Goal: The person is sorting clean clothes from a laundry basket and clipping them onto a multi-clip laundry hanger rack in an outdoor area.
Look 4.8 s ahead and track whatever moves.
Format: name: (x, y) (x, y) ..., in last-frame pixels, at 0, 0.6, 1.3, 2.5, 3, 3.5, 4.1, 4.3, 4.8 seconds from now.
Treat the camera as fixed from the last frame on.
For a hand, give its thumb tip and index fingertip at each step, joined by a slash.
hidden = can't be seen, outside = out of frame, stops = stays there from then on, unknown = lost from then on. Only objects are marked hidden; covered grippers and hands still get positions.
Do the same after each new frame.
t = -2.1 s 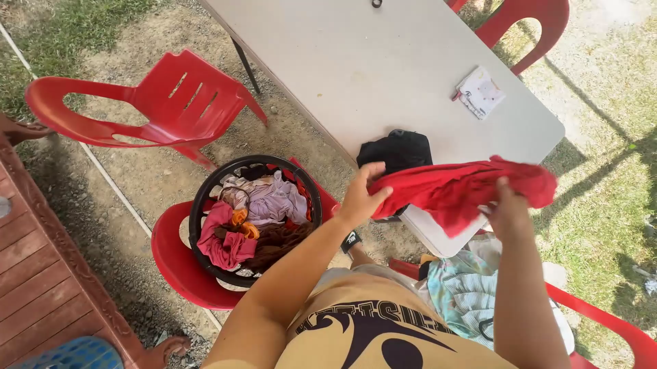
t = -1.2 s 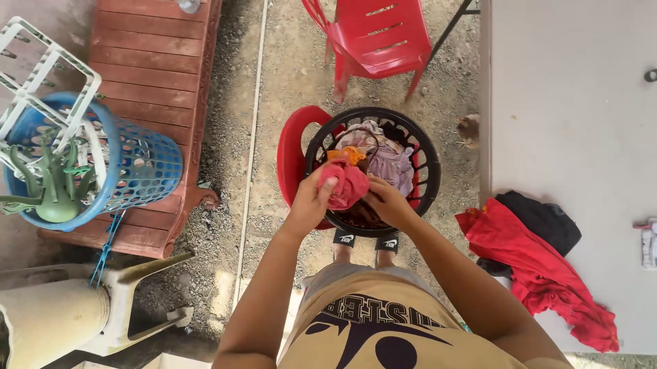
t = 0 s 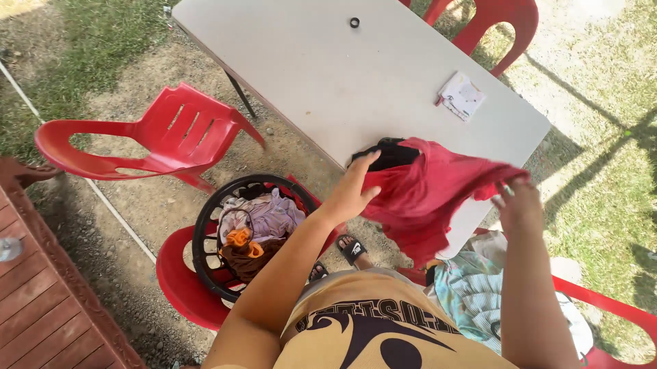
coral pink shirt: (436, 195) (410, 249) stops
large brown garment: (251, 258) (276, 257) (244, 247) (429, 209) stops
pale lavender shirt: (272, 215) (272, 215) (272, 215) (272, 215) (273, 221) (277, 245) (394, 179) (443, 177) (418, 179)
left hand: (378, 189)/(376, 154) (290, 256)/(275, 239) (234, 255)/(183, 232) (341, 227)/(330, 202) (277, 272)/(257, 264) (285, 260)/(254, 238) (293, 178)/(294, 169) (350, 173)/(348, 163) (341, 236)/(353, 218)
right hand: (518, 180)/(516, 175) (315, 240)/(306, 236) (290, 225)/(276, 221) (348, 217)/(344, 211) (283, 236)/(264, 209) (281, 231)/(277, 235) (472, 167)/(479, 167) (528, 201)/(537, 189) (343, 242)/(337, 229)

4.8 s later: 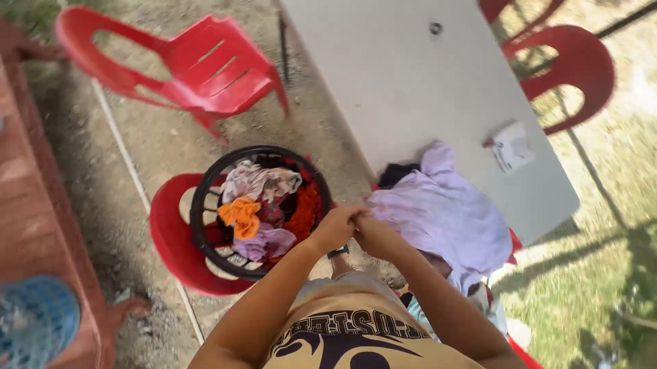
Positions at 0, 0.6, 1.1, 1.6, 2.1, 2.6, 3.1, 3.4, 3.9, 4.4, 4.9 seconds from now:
white butterfly-print garment: (259, 181) (243, 189) (324, 198) (373, 226) (425, 215) (411, 223) stops
lilac top: (265, 243) (265, 243) (265, 243) (265, 243) (265, 243) (236, 245) (230, 222) (272, 186) (452, 217) (424, 214) (424, 214)
red-orange shirt: (305, 210) (305, 210) (305, 210) (305, 210) (305, 210) (305, 210) (305, 210) (305, 210) (305, 210) (293, 195) (273, 209)
small bright orange cloth: (240, 216) (236, 221) (246, 198) (233, 196) stops
left hand: (353, 226)/(369, 212) (264, 250)/(247, 234) (227, 208)/(231, 205) (343, 234)/(345, 208) (373, 197)/(370, 172) (248, 248)/(248, 240) (183, 222)/(188, 212) (155, 192)/(192, 168) (352, 154)/(347, 144) (288, 199)/(280, 188) (268, 195)/(271, 199)
right hand: (352, 232)/(350, 218) (267, 209)/(271, 196) (360, 178)/(354, 191) (404, 184)/(398, 186) (452, 210)/(458, 195) (291, 231)/(280, 225) (276, 207)/(270, 205) (349, 170)/(344, 170) (547, 211)/(547, 196) (336, 223)/(333, 206) (298, 214)/(279, 183)

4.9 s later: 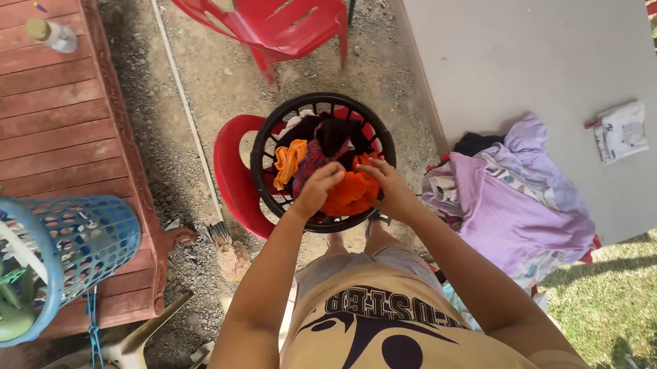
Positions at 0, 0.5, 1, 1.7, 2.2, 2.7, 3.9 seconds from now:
red-orange shirt: (351, 192) (407, 172) (569, 242) (486, 227) stops
black garment: (364, 144) (364, 144) (349, 159) (335, 173) (351, 188) (348, 183) (533, 180)
left hand: (341, 174)/(342, 179) (313, 122)/(318, 136) (500, 145)/(475, 150) (331, 185)/(327, 179) (347, 205)/(341, 205) (312, 164)/(310, 142) (464, 177)/(468, 149)
right hand: (371, 199)/(359, 165) (504, 167)/(484, 162) outside (383, 233)/(377, 221) (360, 214)/(354, 202) (370, 187)/(358, 176) (528, 214)/(546, 199)

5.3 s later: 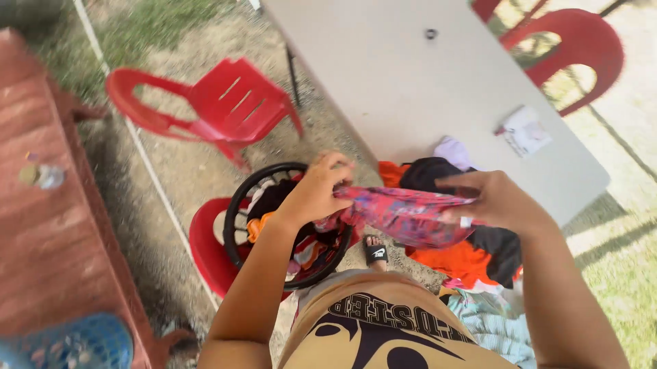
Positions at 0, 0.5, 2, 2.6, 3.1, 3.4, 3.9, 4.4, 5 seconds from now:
pink floral garment: (406, 213) (506, 208) (402, 172) stops
long black garment: (275, 200) (275, 200) (268, 220) (458, 182) outside (493, 196) (409, 202) stops
beige garment: (223, 212) (223, 212) (223, 212) (223, 212) (223, 212) (223, 212) (267, 210) (276, 208) (446, 182)
left hand: (351, 200)/(347, 181) (422, 158)/(430, 136) (317, 220)/(310, 215) (338, 211)/(342, 192) (511, 160)/(527, 139) (424, 208)/(427, 205) (297, 242)/(300, 227) (328, 236)/(332, 225) (404, 196)/(404, 180)
right hand: (448, 216)/(443, 179) (606, 228)/(614, 205) (336, 245)/(331, 229) (552, 151)/(519, 134) outside (480, 235)/(475, 198) (348, 237)/(334, 218) (332, 236)/(317, 213) (484, 190)/(500, 170)

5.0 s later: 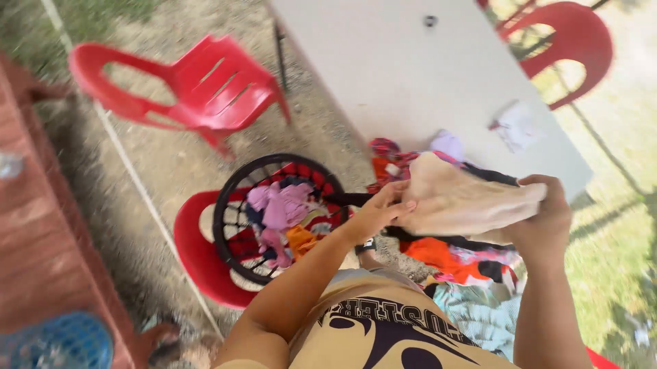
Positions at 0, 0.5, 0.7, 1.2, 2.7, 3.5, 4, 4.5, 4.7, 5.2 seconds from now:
long black garment: (431, 234) (419, 202) (383, 206) (407, 212) stops
beige garment: (467, 203) (481, 196) (472, 228) (472, 228) (472, 228) (472, 228) (472, 228) (472, 228) (472, 228) hidden
light pink-purple garment: (281, 203) (281, 203) (281, 203) (279, 205) (472, 186) stops
small bright orange cloth: (302, 241) (302, 241) (302, 241) (302, 241) (302, 241) (326, 239) (336, 168) (418, 114) stops
multicolored striped cloth: (318, 218) (318, 218) (318, 218) (318, 218) (301, 212) (313, 213) (417, 226) (565, 219) (582, 223) (479, 189)
left hand: (410, 204)/(409, 185) (406, 210)/(410, 194) (332, 202)/(337, 194) (303, 221)/(304, 213) (321, 217)/(314, 200) (314, 227)/(316, 224) (318, 144)/(325, 142) (488, 225)/(503, 205) (484, 190)/(476, 190) (456, 207)/(463, 193)
right hand: (496, 204)/(514, 184) (447, 231)/(477, 188) (387, 222)/(393, 192) (319, 238)/(314, 211) (363, 249)/(359, 243) (341, 246)/(324, 214) (472, 202)/(461, 199) outside outside (522, 198)/(519, 175)

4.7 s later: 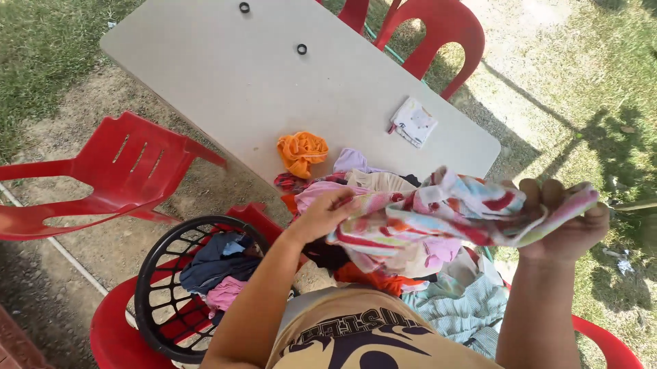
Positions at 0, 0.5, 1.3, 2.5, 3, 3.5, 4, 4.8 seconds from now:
multicolored striped cloth: (452, 213) (372, 203) (356, 207) stops
dark blue garment: (218, 262) (218, 262) (246, 250) (459, 200) (428, 187) (444, 184) stops
small pink garment: (226, 294) (226, 294) (226, 294) (226, 294) (226, 294) (232, 302) (227, 263) (244, 252)
small brown garment: hidden hidden hidden (237, 248) (237, 248) (237, 248) (237, 248) (205, 243)
left hand: (362, 208)/(362, 207) (351, 229)/(351, 215) (221, 252)/(220, 265) (365, 215)/(366, 221) (333, 228)/(329, 207) (258, 291)/(252, 283) (204, 258)/(208, 250) (236, 255)/(238, 250)
right hand: (578, 202)/(547, 201) (398, 204)/(387, 185) (267, 285)/(260, 279) (462, 192)/(457, 179) (361, 221)/(380, 180) (272, 279)/(270, 275) (257, 264)/(255, 260) (263, 258)/(261, 231)

